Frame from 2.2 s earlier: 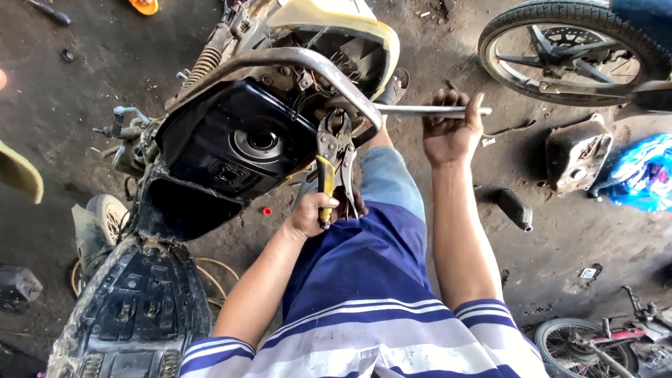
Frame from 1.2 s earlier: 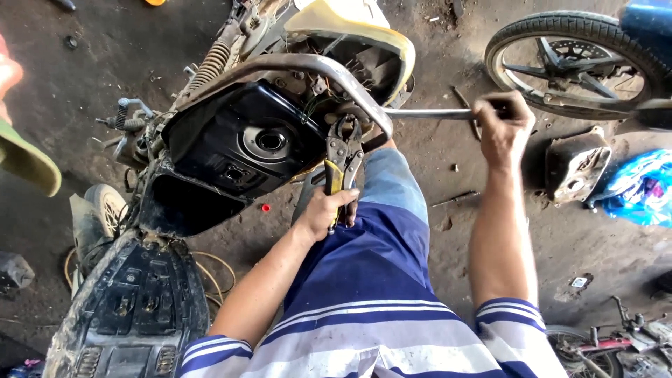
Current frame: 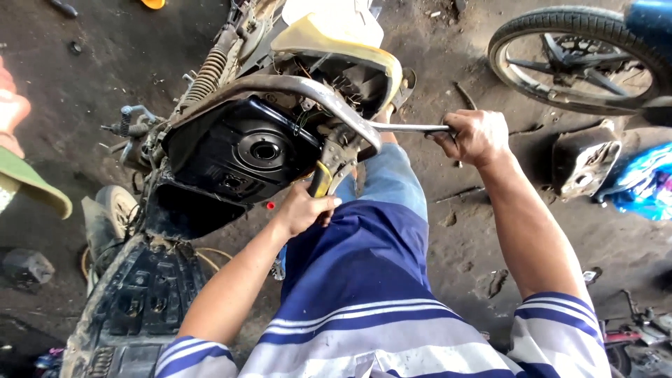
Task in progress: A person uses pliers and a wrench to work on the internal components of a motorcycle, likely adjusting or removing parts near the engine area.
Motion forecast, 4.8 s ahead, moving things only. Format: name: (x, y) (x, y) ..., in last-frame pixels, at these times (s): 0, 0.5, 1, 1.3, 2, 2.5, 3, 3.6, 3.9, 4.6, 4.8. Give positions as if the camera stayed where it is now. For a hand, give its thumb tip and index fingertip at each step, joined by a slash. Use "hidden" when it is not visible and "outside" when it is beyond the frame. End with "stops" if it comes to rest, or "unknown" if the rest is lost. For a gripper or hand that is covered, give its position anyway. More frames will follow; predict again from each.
yellow-handled locking pliers: (331, 170) (308, 203) (431, 214) (442, 230) (342, 206) (327, 198) (328, 184) (330, 180) (332, 174) (331, 172) (332, 177)
left hand: (341, 203)/(335, 211) (334, 239)/(331, 230) (345, 231)/(351, 253) (364, 236)/(365, 264) (349, 247)/(344, 226) (335, 242)/(336, 228) (337, 234)/(349, 219) (353, 235)/(351, 224) (337, 223)/(330, 217) (340, 219)/(339, 206) (352, 230)/(349, 212)
right hand: (429, 134)/(454, 136) (424, 154)/(440, 130) (519, 193)/(475, 154) (539, 222)/(493, 179) (368, 185)/(344, 167) (311, 191)/(317, 176) (316, 170)/(326, 156) (318, 160)/(328, 147) (319, 158)/(328, 146) (329, 178)/(353, 148) (326, 180)/(352, 149)

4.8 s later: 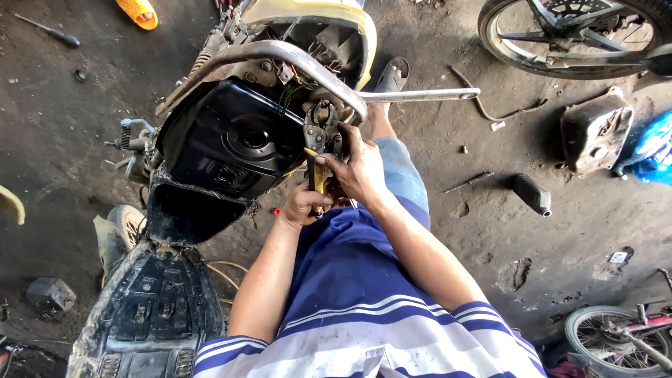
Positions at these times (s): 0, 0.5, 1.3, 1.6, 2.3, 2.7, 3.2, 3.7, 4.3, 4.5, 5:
yellow-handled locking pliers: (321, 152) (323, 151) (325, 151) (327, 149) (328, 153) (316, 152) (300, 163) (318, 163) stops
left hand: (345, 201)/(340, 183) (340, 202)/(336, 190) (333, 189)/(334, 189) (332, 182)/(338, 182) (347, 174)/(350, 191) (335, 176)/(329, 197) (310, 195)/(301, 190) (345, 197)/(337, 193) (340, 189)/(333, 176) (344, 197)/(337, 190) (333, 202)/(326, 198)
right hand: (317, 158)/(341, 125) (320, 159)/(342, 126) (304, 170)/(340, 155) (319, 167)/(355, 147) (397, 105)/(422, 106) (393, 100)/(422, 102) (396, 101)/(421, 93) (320, 154)/(333, 137) (329, 135)/(330, 133) (328, 138)/(329, 129) (332, 133)/(332, 127)

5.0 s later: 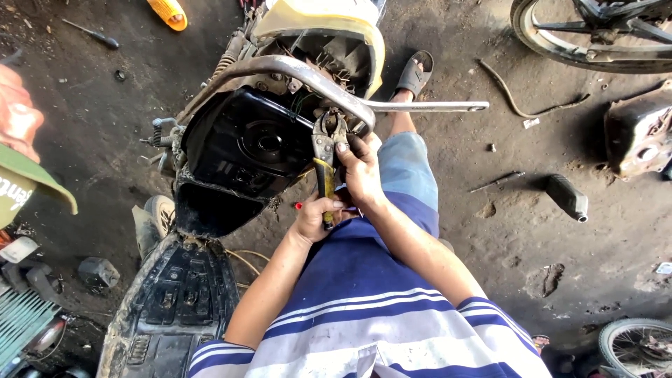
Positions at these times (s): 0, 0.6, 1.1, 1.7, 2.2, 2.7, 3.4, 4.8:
yellow-handled locking pliers: (329, 161) (328, 159) (330, 158) (329, 159) (338, 161) (321, 189) (315, 177) (313, 162)
left hand: (344, 204)/(338, 200) (343, 203)/(341, 204) (342, 201)/(342, 200) (341, 189)/(343, 188) (361, 186)/(359, 193) (337, 218)/(334, 209) (310, 219)/(291, 203) (313, 201)/(303, 195)
right hand: (343, 137)/(343, 131) (344, 137)/(343, 130) (315, 171)/(338, 164) (330, 172)/(372, 135) (399, 110)/(427, 115) (387, 148)/(396, 133) (311, 154)/(297, 145) (312, 131)/(308, 142)

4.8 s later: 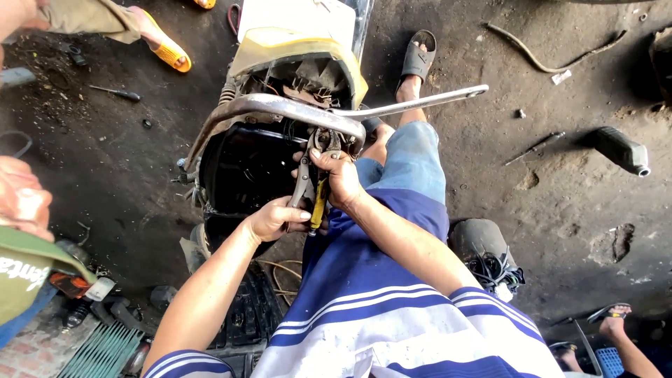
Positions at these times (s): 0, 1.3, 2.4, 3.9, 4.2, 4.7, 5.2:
yellow-handled locking pliers: (315, 178) (325, 172) (306, 173) (301, 172) (302, 173) (332, 175) (293, 175)
silver adjustable wrench: (410, 104) (402, 103) (392, 105) (388, 114) (386, 116) (388, 116) (384, 113)
left hand: (320, 218)/(310, 213) (343, 201)/(333, 213) (307, 204)/(305, 195) (305, 204)/(301, 192) (305, 205)/(300, 194) (356, 194)/(349, 197) (299, 205)/(294, 191)
right hand: (308, 149)/(308, 159) (392, 106)/(423, 103) (382, 109)/(404, 88) (379, 120)/(405, 117) stops

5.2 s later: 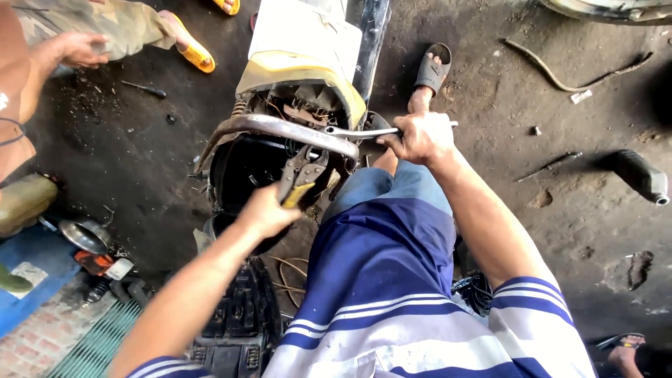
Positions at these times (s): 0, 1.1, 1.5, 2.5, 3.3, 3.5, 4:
yellow-handled locking pliers: (297, 183) (294, 178) (312, 184) (347, 187) (316, 215) (329, 208) (468, 161)
silver adjustable wrench: (386, 131) (387, 133) (389, 132) (386, 135) (488, 133) (564, 185) (496, 219)
left hand: (300, 212)/(297, 197) (293, 211)/(288, 193) (320, 215)/(312, 200) (374, 205)/(367, 204) (329, 236)/(316, 230) (343, 232)/(328, 220) (482, 179)/(462, 182)
right hand: (379, 137)/(406, 137) (378, 139)/(405, 140) (375, 137)/(405, 140) (381, 140)/(406, 141) (484, 155)/(497, 162) (536, 204)/(555, 210) (471, 189)/(462, 186)

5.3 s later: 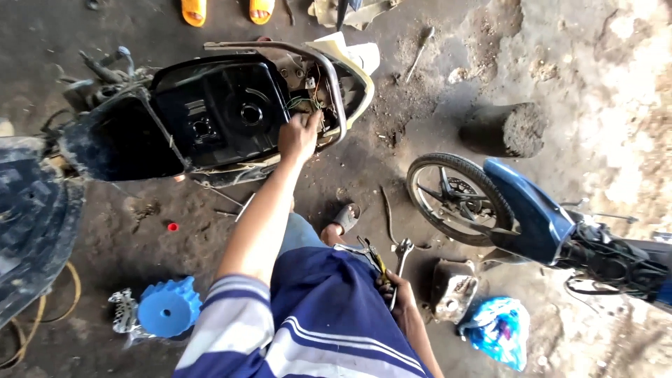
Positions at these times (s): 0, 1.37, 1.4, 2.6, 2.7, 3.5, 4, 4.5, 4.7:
yellow-handled locking pliers: (370, 258) (354, 247) (353, 247) (372, 215) (383, 214) (283, 174) (297, 143) stops
silver adjustable wrench: (399, 273) (378, 259) (378, 259) (393, 225) (397, 215) (405, 229) (377, 244) (376, 223) (367, 218)
left hand: (319, 113)/(311, 131) (316, 129)/(321, 120) (316, 128)/(321, 119) (369, 227)/(355, 224) (390, 230)/(375, 220) (284, 200)/(275, 174) (282, 164)/(283, 134) (278, 164)/(278, 135) (276, 166)/(277, 135)
right hand: (385, 270)/(380, 276) (366, 253)/(361, 259) (365, 253)/(360, 259) (369, 233)/(376, 238) (369, 234)/(381, 237) (385, 246)/(395, 250) (356, 262)/(363, 266) (350, 237)/(357, 244) (341, 234)/(349, 240)

